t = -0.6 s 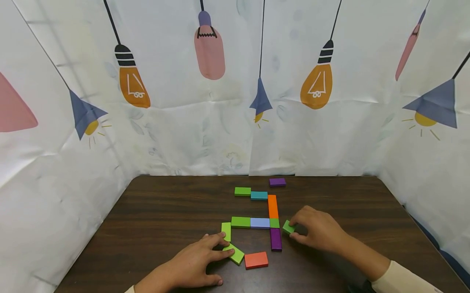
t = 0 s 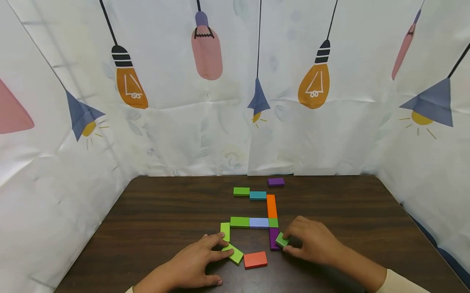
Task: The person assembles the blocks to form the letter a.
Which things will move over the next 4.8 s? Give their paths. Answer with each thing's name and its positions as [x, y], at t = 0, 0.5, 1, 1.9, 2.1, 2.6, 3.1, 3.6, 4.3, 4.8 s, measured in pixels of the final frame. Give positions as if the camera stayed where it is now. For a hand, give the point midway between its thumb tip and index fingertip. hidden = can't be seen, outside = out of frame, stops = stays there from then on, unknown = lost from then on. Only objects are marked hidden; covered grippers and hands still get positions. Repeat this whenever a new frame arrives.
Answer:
small green square block: [282, 240] [278, 251] [276, 258] stops
purple rectangular block: [276, 181] [276, 181] [276, 181] [276, 181] [276, 181] [276, 181] [276, 181] [275, 182] [286, 186] [298, 191]
right hand: [278, 249] [274, 261] [271, 269] [269, 269] [270, 263] [274, 217] [273, 192] [273, 188] [283, 190] [296, 195]

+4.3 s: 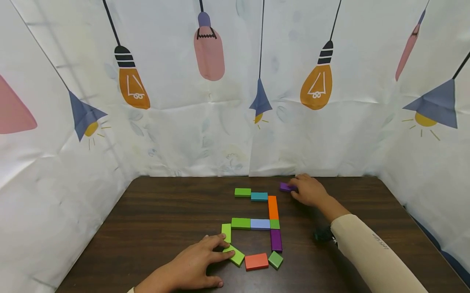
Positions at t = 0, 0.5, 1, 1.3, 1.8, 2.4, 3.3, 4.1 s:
purple rectangular block: [288, 187] [300, 192] [306, 205] [304, 214] [302, 229] [298, 250] [292, 270] hidden
right hand: [284, 191] [298, 196] [301, 210] [299, 220] [298, 236] [294, 259] [287, 280] unknown

